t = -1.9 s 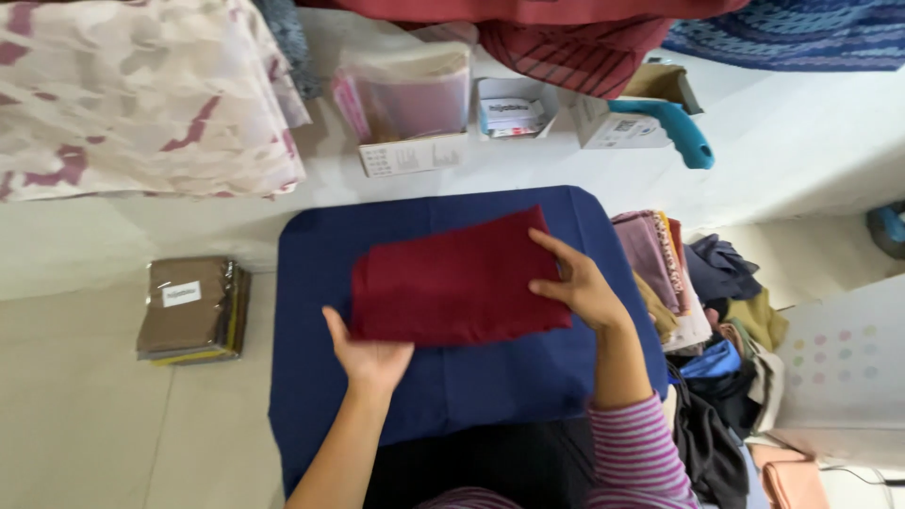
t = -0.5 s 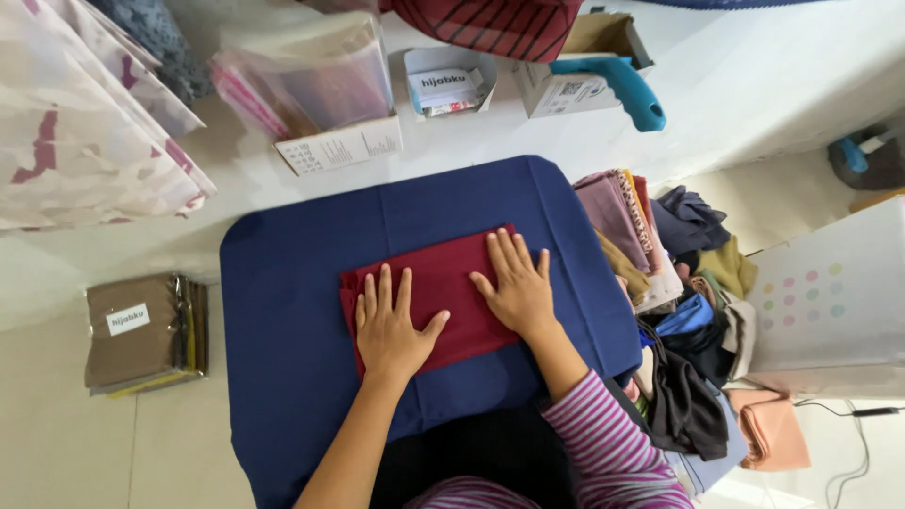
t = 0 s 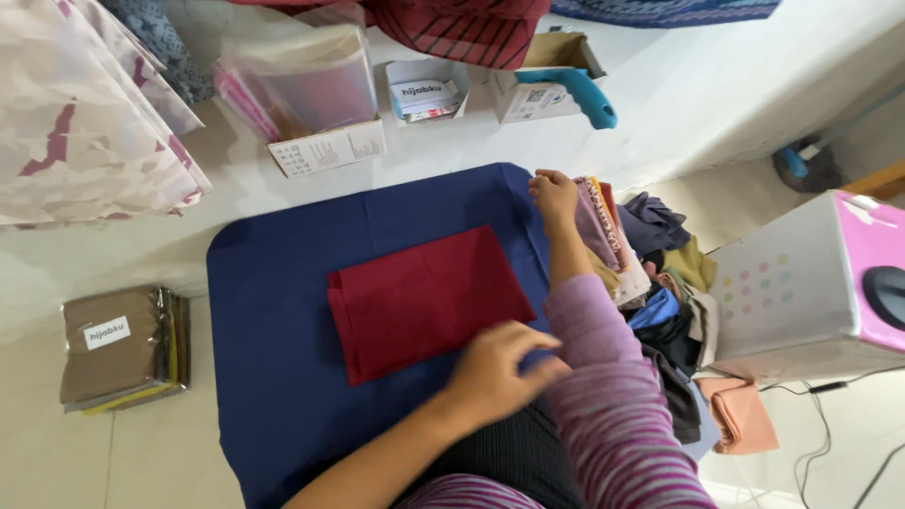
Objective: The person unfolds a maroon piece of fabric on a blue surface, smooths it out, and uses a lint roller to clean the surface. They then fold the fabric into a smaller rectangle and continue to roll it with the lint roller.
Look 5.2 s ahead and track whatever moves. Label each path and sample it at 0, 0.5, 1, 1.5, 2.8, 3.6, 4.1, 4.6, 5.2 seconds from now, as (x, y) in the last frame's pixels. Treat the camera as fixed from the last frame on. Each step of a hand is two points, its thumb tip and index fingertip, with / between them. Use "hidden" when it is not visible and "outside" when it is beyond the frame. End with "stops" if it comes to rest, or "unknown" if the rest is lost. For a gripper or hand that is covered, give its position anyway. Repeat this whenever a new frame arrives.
blue-handled lint roller: (568, 83) (568, 83) (568, 83) (574, 202) (454, 250) (497, 230) (560, 328) (429, 297) (453, 315)
left hand: (552, 352)/(547, 350) (596, 436)/(591, 425) (549, 444)/(573, 407) (423, 321)/(401, 274) (427, 335)/(386, 276) (427, 337)/(387, 276) (424, 335)/(383, 274) (380, 358)/(336, 293) (297, 324)/(277, 291)
right hand: (537, 182)/(533, 173) (640, 187)/(622, 180) (632, 65)/(627, 60) (603, 245)/(619, 215) (475, 278)/(469, 254) (512, 253)/(508, 232) (587, 349)/(575, 319) (459, 302)/(437, 294) (482, 320)/(457, 314)

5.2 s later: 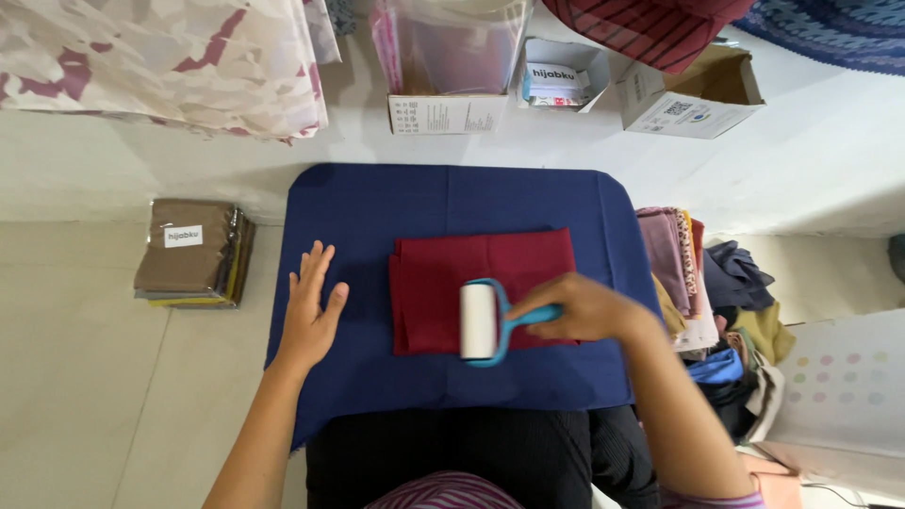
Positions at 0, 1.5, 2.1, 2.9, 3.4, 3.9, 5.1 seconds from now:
maroon folded fabric: (484, 280) (484, 280) (484, 280) (493, 292) (461, 288) (441, 287) (433, 290)
blue-handled lint roller: (501, 320) (748, 85) (757, 72) (721, 99) stops
left hand: (344, 284)/(333, 246) (492, 299)/(496, 262) (500, 313)/(503, 265) (496, 312)/(496, 269) (396, 213)/(441, 248) (412, 245)/(413, 240) (396, 241)/(388, 210)
right hand: (528, 333)/(504, 320) (761, 128)/(770, 93) (809, 92)/(807, 66) (565, 321)/(585, 331) (492, 310)/(502, 309) (412, 337)/(408, 333) (501, 346)/(483, 306)

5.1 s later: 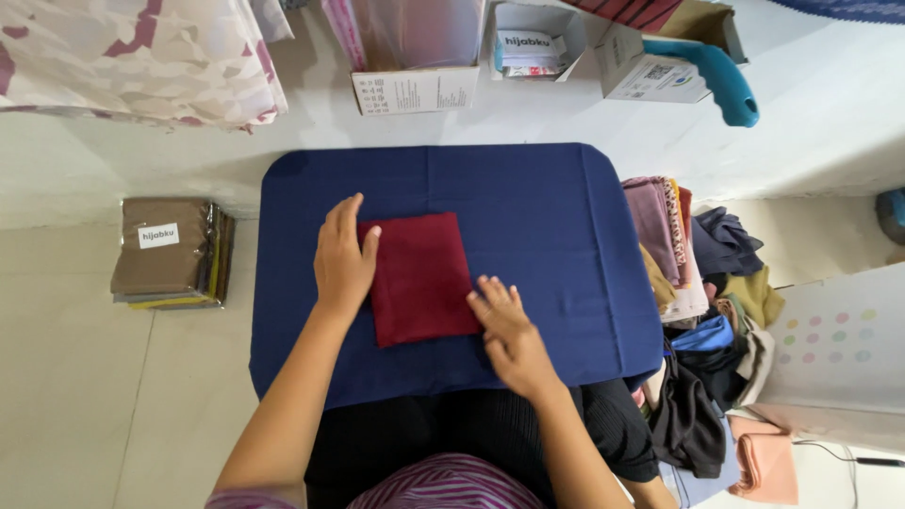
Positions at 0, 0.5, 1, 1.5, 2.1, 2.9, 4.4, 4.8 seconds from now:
blue-handled lint roller: (703, 64) (703, 64) (703, 64) (685, 54) (442, 278) (395, 268) (474, 297) (453, 235)
left hand: (376, 231)/(364, 200) (426, 312)/(421, 257) (412, 334)/(394, 259) (412, 322)/(392, 260) (407, 327)/(361, 250) (367, 296)/(306, 241) (419, 277)/(411, 239) (426, 298)/(407, 256)
right hand: (489, 332)/(468, 293) (420, 292)/(435, 249) (475, 252)/(498, 216) (714, 80)/(717, 48) (457, 317)/(455, 282) (409, 306)/(405, 271) (492, 336)/(496, 301) (461, 269)/(466, 243)

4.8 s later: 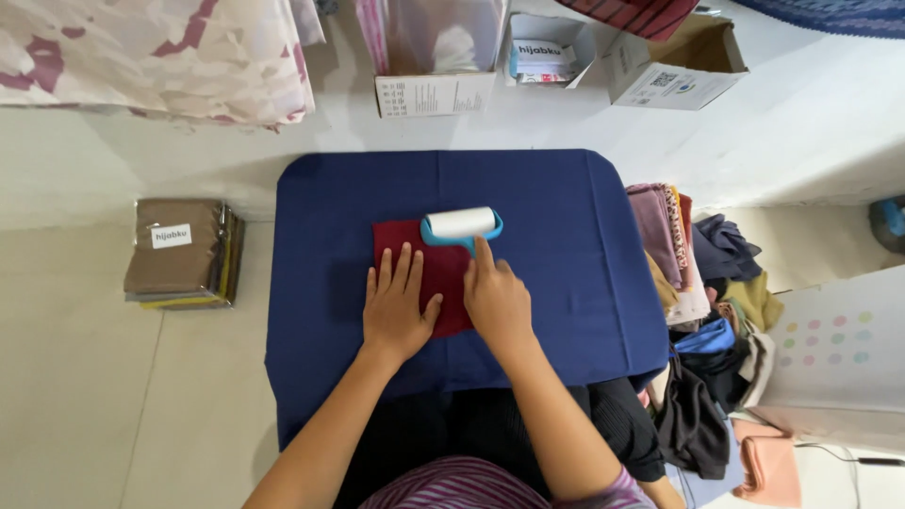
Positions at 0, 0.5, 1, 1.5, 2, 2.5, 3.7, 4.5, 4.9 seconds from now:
maroon folded fabric: (433, 277) (433, 277) (433, 277) (433, 277) (433, 277) (433, 277) (496, 258) (493, 257) (490, 263)
blue-handled lint roller: (465, 235) (503, 339) (429, 311) (517, 289) (712, 49) (708, 80) stops
left hand: (438, 296)/(419, 256) (426, 292)/(418, 255) (389, 236)/(413, 249) (412, 251)/(417, 246) (466, 304)/(461, 262) (466, 304)/(458, 265) (452, 238)/(457, 220) (486, 284)/(484, 268) (490, 271)/(468, 222)
right hand: (473, 267)/(478, 242) (528, 378)/(524, 338) (450, 355)/(447, 318) (562, 337)/(560, 295) (742, 70)/(746, 50) (535, 248)/(527, 248) (550, 259)/(534, 237) (524, 272)/(515, 242) (494, 263)/(530, 229)

